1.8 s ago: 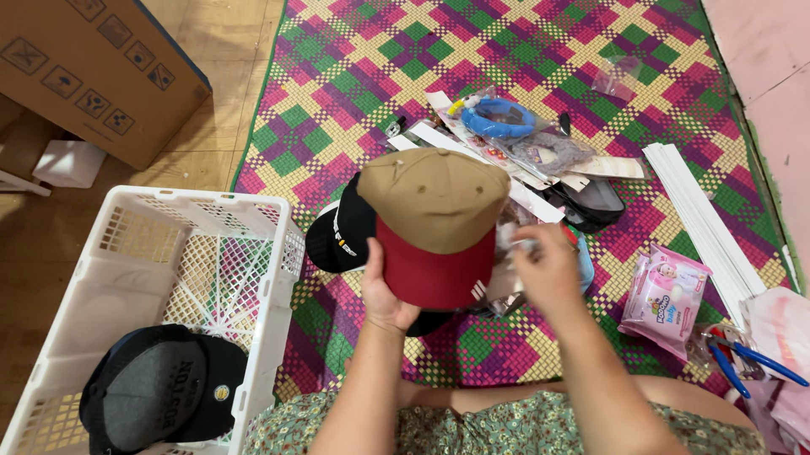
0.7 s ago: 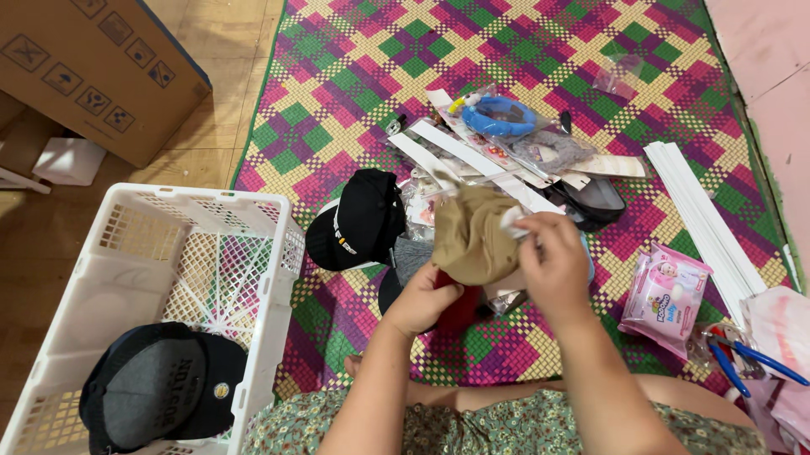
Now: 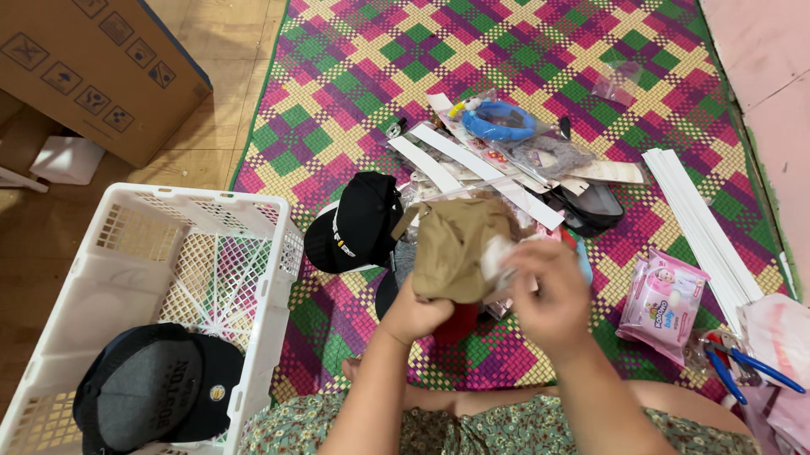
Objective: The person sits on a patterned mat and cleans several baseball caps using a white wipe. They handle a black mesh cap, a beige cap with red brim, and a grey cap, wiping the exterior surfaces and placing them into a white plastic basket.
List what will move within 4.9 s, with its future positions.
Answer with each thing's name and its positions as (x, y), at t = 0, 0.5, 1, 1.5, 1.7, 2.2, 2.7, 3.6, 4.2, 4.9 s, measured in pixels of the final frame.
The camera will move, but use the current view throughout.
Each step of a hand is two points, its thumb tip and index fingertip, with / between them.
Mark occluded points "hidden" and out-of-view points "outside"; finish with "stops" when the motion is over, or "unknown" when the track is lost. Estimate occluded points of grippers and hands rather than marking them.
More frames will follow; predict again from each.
beige cap with red brim: (458, 253) (471, 250) (519, 240) (510, 244) (469, 253) (483, 250) (456, 229) (449, 219) (448, 217) (460, 209)
white wipe: (497, 258) (533, 251) (497, 267) (487, 270) (491, 267) (505, 257) (502, 336) stops
left hand: (448, 304)/(459, 274) (472, 325)/(482, 286) (502, 329)/(507, 322) (498, 305)/(501, 282) (468, 272)/(461, 248) (473, 271)/(467, 244) (411, 247)/(411, 222) (457, 269)/(464, 275) (460, 268)/(457, 261) (467, 270)/(468, 257)
right hand: (517, 265)/(510, 254) (541, 241)/(529, 227) (543, 232)/(511, 221) (532, 239)/(494, 228) (506, 247)/(473, 241) (518, 264)/(514, 252) (510, 317)/(514, 296) (490, 255)/(499, 219) (487, 257)/(518, 215) (485, 261)/(482, 253)

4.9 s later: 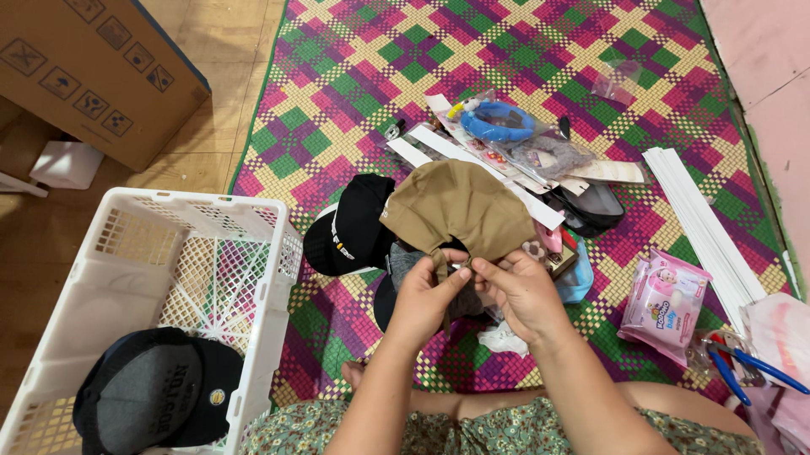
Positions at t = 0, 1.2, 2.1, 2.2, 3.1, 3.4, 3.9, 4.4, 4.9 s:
beige cap with red brim: (458, 211) (462, 210) (444, 223) (444, 227) (451, 219) (448, 214) (445, 210) (440, 213) (439, 217)
left hand: (465, 272)/(466, 259) (439, 258)/(448, 240) (459, 286)/(444, 267) (467, 296)/(455, 282) (463, 275)/(460, 272) (461, 273)/(462, 266) (458, 268)/(458, 262) (467, 274)/(459, 267) (466, 282)/(466, 266)
right hand: (483, 262)/(481, 254) (493, 260)/(490, 235) (471, 283)/(468, 253) (474, 284)/(471, 252) (490, 266)/(477, 263) (486, 267)/(486, 246) (480, 266)/(490, 258) (479, 270)/(480, 267) (484, 276)/(486, 269)

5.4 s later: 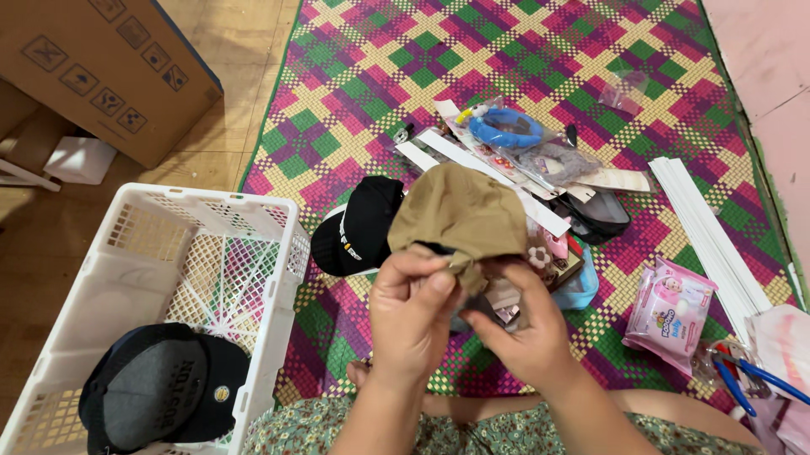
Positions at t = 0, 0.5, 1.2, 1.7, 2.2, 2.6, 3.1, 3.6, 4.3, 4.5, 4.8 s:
beige cap with red brim: (458, 216) (481, 251) (491, 253) (489, 255) (458, 302) (478, 355) (475, 340) (463, 348) (461, 343) (463, 345) (465, 350)
left hand: (442, 277)/(433, 267) (462, 262)/(464, 261) (488, 281)/(490, 273) (492, 285)/(497, 269) (524, 363)/(527, 339) (479, 288)/(473, 283) (485, 268)/(480, 244) (487, 293)/(492, 277) (487, 290)/(486, 267) (491, 295)/(488, 271) (497, 297)/(490, 280)
right hand: (468, 318)/(494, 265) (505, 273)/(506, 246) (502, 279)/(502, 267) (513, 280)/(511, 272) (576, 341)/(568, 341) (499, 280)/(496, 271) (502, 251)/(503, 243) (519, 249)/(519, 241) (503, 271)/(503, 265) (503, 273)/(503, 269) (501, 279)/(504, 277)

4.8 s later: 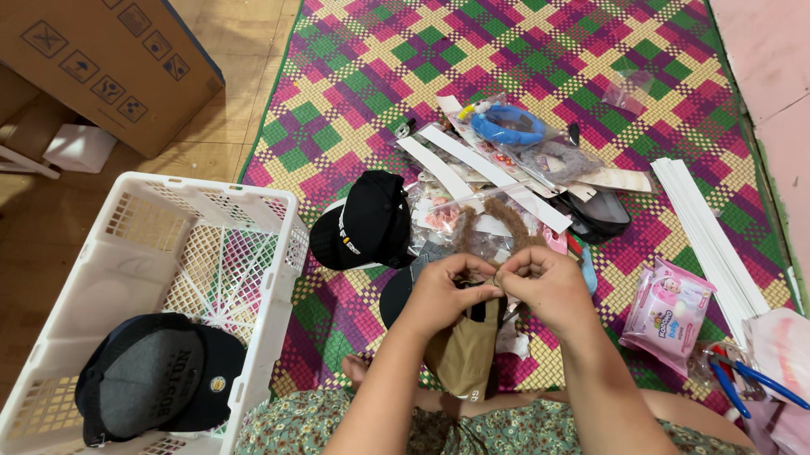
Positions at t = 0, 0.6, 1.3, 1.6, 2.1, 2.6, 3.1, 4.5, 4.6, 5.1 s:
beige cap with red brim: (463, 345) (463, 341) (461, 342) (461, 341) (461, 342) (462, 342) (464, 343) (463, 344) (467, 342) (513, 312)
left hand: (497, 293)/(490, 276) (490, 284)/(484, 268) (481, 277)/(481, 265) (483, 277)/(484, 265) (484, 278)/(486, 266) (482, 278)/(478, 275) (474, 275)/(472, 275) (474, 280)/(465, 266) (473, 270)/(458, 257) (445, 251)/(445, 262)
right hand: (501, 275)/(504, 273) (501, 275)/(497, 266) (499, 278)/(494, 264) (501, 273)/(497, 265) (499, 273)/(498, 266) (496, 275)/(493, 266) (488, 276)/(488, 266) (480, 279)/(501, 256) (478, 285)/(489, 274) (588, 255)/(572, 266)

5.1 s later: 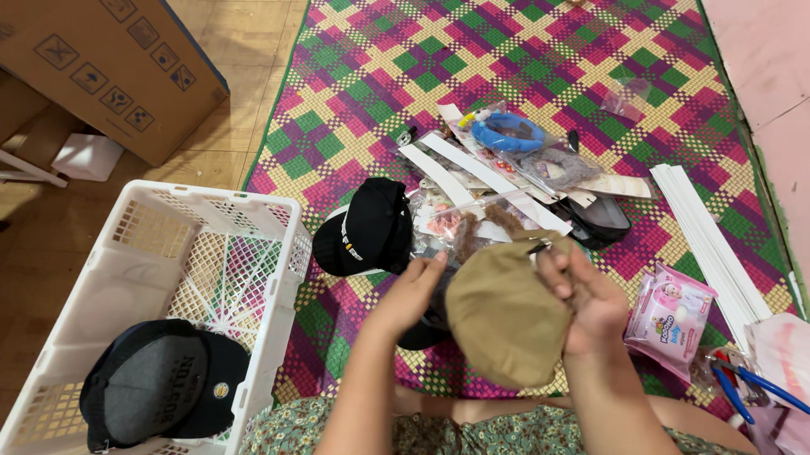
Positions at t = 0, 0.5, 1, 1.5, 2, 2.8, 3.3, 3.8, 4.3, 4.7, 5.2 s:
beige cap with red brim: (509, 312) (547, 307) (495, 283) (490, 271) (494, 279) (486, 290) (478, 279) (476, 282) (476, 264) (443, 252) (275, 294)
left hand: (443, 254)/(443, 265) (476, 266)/(501, 281) (420, 247)/(433, 264) (417, 244)/(425, 263) (423, 239)/(434, 248) (431, 252)/(455, 245) (416, 254)/(428, 250) (420, 245)/(426, 241) (407, 254)/(420, 247) (359, 255)/(372, 245) (165, 355)/(182, 333)
right hand: (581, 255)/(566, 267) (614, 258)/(607, 270) (558, 252)/(550, 223) (520, 277)/(503, 268) (541, 296)/(523, 285) (554, 236)/(532, 230) (534, 265)/(517, 236) (520, 265)/(508, 255) (528, 263)/(513, 246) (491, 254)/(474, 237) (284, 283)/(265, 278)

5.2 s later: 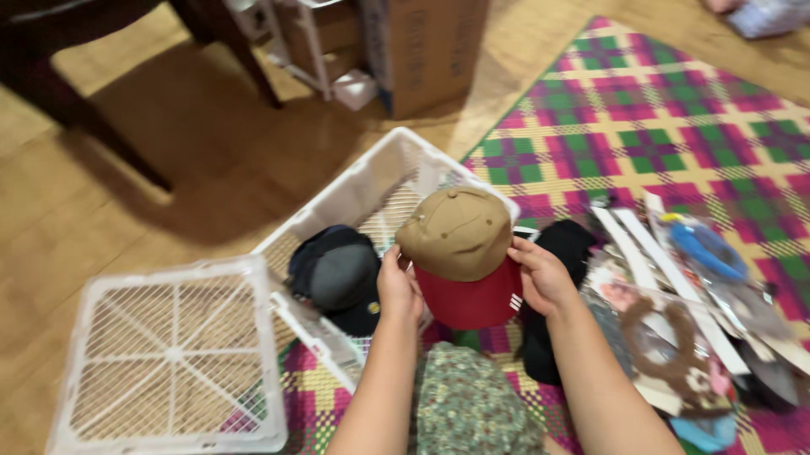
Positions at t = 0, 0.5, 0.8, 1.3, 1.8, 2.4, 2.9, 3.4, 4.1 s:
beige cap with red brim: (459, 253) (359, 279) (363, 281) (362, 277) (362, 285) (345, 287) stops
white wipe: (609, 434) (609, 434) (609, 434) (609, 434) (609, 434) (609, 434) (609, 434) (585, 423) (756, 381)
grey cap with black brim: (589, 335) (589, 335) (589, 335) (589, 335) (589, 335) (589, 335) (589, 335) (580, 359) (667, 315)
left hand: (394, 247)/(407, 240) (296, 292)/(304, 277) (337, 278)/(293, 291) (363, 299)/(321, 261) (350, 305)/(320, 262) (399, 282)/(378, 243) (590, 342)/(581, 298) (560, 333)/(541, 314) (628, 306)/(641, 300)
right hand: (511, 250)/(496, 238) (386, 256)/(377, 250) (388, 262)/(394, 242) (369, 295)/(372, 246) (356, 308)/(371, 246) (404, 284)/(416, 241) (612, 365)/(640, 338) (610, 435)/(609, 421) (787, 391)/(800, 377)

